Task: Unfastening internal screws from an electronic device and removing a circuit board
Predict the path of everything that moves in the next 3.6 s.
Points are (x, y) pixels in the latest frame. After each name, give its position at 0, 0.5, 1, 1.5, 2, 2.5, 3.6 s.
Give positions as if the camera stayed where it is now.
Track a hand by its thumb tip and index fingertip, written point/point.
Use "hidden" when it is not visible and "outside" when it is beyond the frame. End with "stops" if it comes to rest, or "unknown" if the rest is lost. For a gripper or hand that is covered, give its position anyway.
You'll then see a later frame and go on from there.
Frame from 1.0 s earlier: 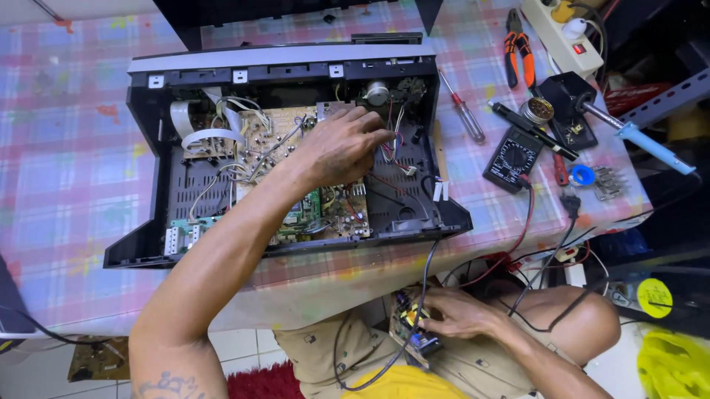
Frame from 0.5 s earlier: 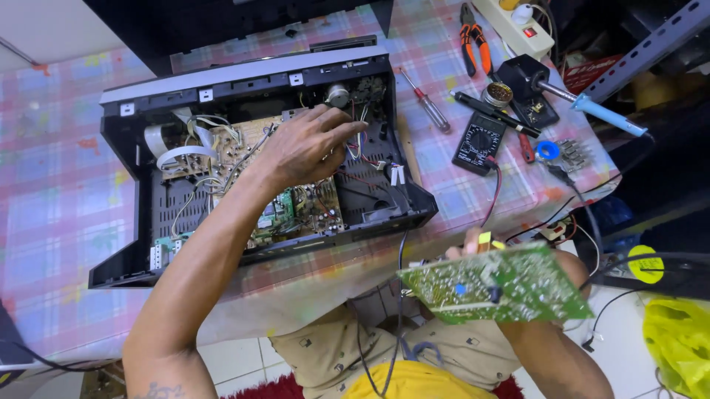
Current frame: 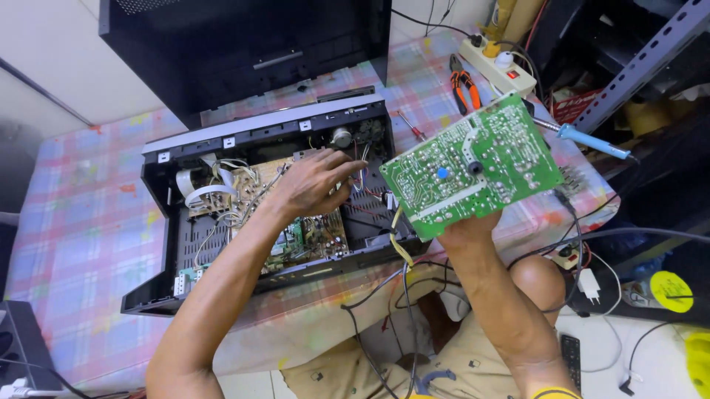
power supply circuit board: (472, 166) (493, 49) (439, 53) (394, 56) (311, 115) (326, 144) (335, 146)
left hand: (349, 182)/(364, 167) (348, 177)/(354, 150) (289, 137)/(280, 107) (323, 155)/(320, 127) (303, 145)/(315, 137) (303, 146)/(315, 144) (325, 168)/(321, 141)
right hand: (492, 174)/(472, 161) (512, 85)/(491, 72) unknown

